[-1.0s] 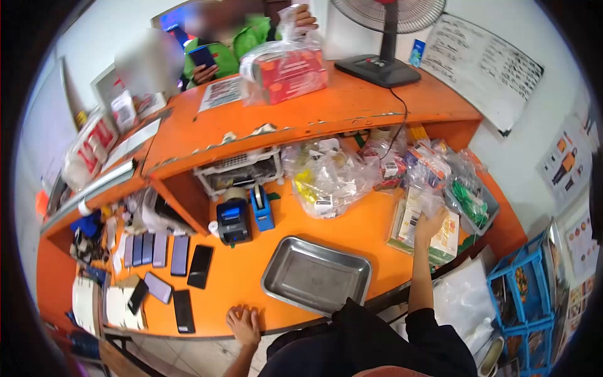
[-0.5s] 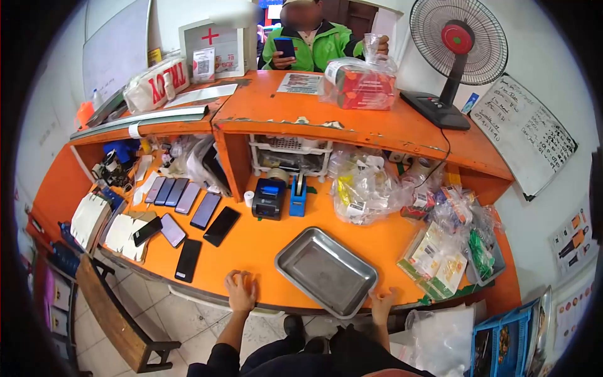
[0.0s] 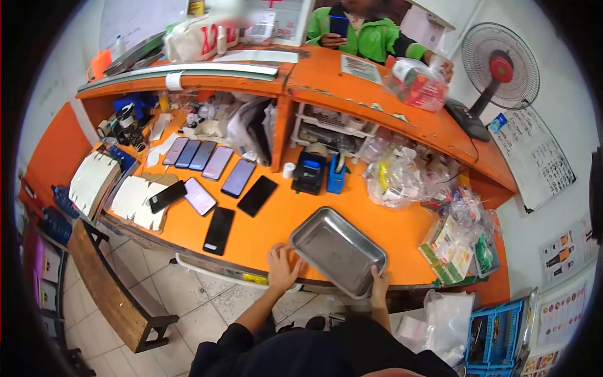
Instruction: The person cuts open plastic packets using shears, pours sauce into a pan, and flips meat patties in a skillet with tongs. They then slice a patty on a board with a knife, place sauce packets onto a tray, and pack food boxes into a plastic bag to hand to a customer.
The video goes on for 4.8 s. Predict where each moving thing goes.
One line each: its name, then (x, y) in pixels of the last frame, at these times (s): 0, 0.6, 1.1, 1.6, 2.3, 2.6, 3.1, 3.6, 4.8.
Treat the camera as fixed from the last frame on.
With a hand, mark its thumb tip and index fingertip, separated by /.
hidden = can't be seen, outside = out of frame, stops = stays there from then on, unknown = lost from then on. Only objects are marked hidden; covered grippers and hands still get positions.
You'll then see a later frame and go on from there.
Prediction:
rectangular metal tray: (338, 252) (313, 256) (283, 257) (325, 242) (327, 236) stops
left hand: (299, 260)/(290, 249) (279, 313)/(269, 325) (232, 286)/(240, 283) (289, 264)/(279, 258) (438, 93)/(443, 76) (434, 95)/(444, 84) (434, 97)/(444, 84) (427, 113)/(422, 103) (300, 300)/(287, 295)
right hand: (373, 267)/(375, 266) (355, 250)/(353, 233) (325, 237)/(322, 223) (373, 222)/(375, 219) (442, 83)/(434, 79) (446, 90)/(443, 78) (448, 91)/(443, 79) (453, 86)/(445, 84) (390, 233)/(389, 228)

